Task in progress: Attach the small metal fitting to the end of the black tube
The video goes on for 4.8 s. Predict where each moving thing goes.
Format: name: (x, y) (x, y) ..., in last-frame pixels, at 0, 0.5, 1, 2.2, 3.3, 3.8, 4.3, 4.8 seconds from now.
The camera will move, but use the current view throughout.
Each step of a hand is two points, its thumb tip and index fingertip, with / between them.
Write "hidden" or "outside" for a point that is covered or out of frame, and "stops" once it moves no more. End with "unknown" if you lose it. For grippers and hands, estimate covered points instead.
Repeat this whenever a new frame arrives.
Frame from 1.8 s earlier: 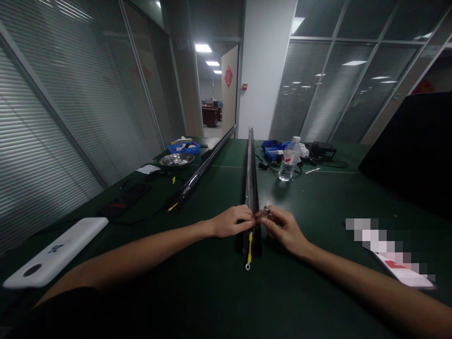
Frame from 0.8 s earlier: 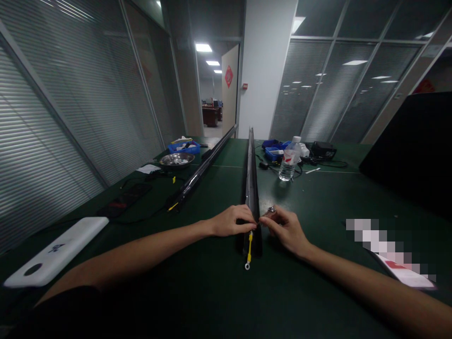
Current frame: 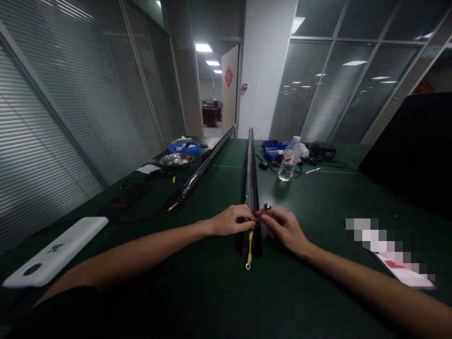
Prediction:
right hand: (262, 217)/(257, 218) (262, 218)/(267, 222) (263, 216)/(262, 221) stops

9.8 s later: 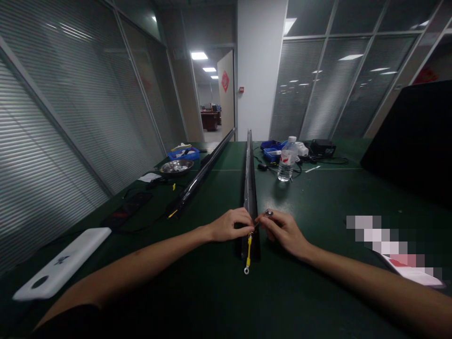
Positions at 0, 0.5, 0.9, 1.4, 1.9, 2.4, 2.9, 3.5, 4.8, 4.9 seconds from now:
right hand: (261, 219)/(257, 226) (261, 218)/(257, 225) (259, 220)/(257, 226) (259, 221)/(257, 226) (260, 221)/(257, 226) (260, 220)/(257, 225) (258, 216)/(256, 223) (258, 218)/(255, 223) (260, 215)/(253, 219) (260, 214)/(253, 218)

